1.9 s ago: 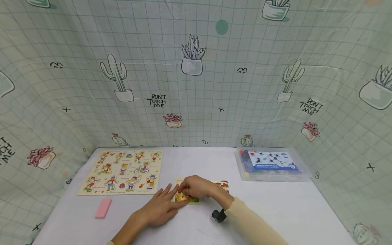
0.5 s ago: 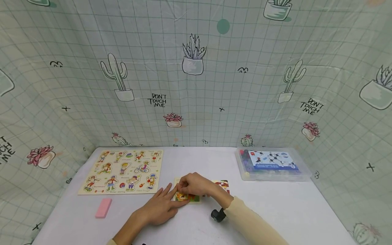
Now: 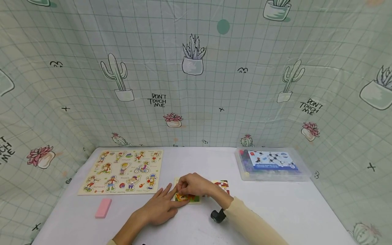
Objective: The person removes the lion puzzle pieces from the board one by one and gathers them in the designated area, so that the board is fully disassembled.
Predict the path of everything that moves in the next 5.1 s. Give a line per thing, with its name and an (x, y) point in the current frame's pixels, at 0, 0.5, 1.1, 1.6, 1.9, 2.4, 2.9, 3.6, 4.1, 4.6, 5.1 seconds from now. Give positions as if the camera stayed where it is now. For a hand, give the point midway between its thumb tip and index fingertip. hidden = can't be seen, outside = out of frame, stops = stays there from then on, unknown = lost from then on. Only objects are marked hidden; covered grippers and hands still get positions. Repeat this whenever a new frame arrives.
yellow and green corner puzzle piece: (180, 197) (180, 197) (186, 194) (202, 197) (207, 202) stops
right hand: (182, 191) (181, 192) (187, 188) (204, 190) (208, 196) (208, 197) (208, 197) (207, 195) (202, 194) (196, 191) (190, 192)

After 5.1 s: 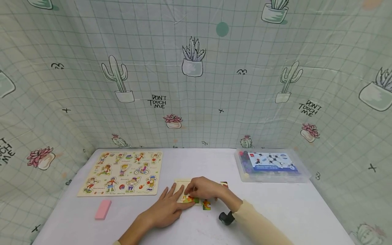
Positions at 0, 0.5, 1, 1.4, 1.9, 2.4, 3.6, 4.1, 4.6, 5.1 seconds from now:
orange and green edge puzzle piece: (188, 199) (188, 200) (187, 199) (187, 199) (187, 199) (187, 198) (217, 200) (217, 205) stops
right hand: (189, 193) (188, 193) (189, 192) (189, 191) (188, 192) (187, 195) (216, 195) (215, 200) stops

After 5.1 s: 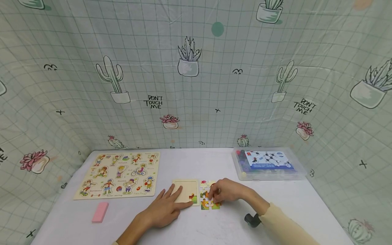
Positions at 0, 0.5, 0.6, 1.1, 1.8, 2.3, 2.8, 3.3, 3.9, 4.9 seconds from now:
red and green corner puzzle piece: (193, 199) (193, 199) (193, 199) (193, 199) (193, 199) (193, 199) (193, 199) (201, 198) (227, 204) (227, 204)
right hand: (213, 199) (202, 196) (198, 196) (196, 195) (195, 194) (195, 194) (195, 193) (203, 190) (228, 196) (227, 197)

